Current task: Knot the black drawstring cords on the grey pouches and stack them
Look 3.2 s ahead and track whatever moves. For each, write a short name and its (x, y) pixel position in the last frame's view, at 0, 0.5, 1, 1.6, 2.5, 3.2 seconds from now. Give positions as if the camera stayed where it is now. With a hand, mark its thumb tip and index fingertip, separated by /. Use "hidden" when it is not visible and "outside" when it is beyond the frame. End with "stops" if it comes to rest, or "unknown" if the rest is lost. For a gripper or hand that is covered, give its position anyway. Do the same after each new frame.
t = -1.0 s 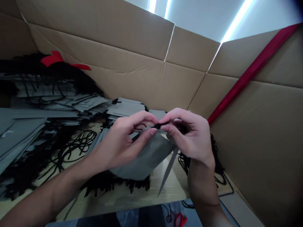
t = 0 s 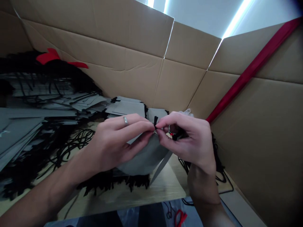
grey pouch with black drawstring: (141, 156) (135, 165) (134, 178) (140, 176) (137, 176) (144, 163)
grey pouch with black drawstring: (162, 164) (158, 168) (165, 174) (160, 171) (159, 180) (186, 181)
left hand: (149, 132)/(156, 134) (147, 138)/(150, 140) (150, 136)/(150, 136) (146, 139)/(148, 139) (148, 140)/(151, 140) (159, 138)/(162, 139)
right hand: (160, 130)/(158, 132) (156, 136)/(154, 136) (154, 135)/(156, 133) (157, 137)/(156, 136) (158, 136)/(160, 135) (161, 129)/(163, 130)

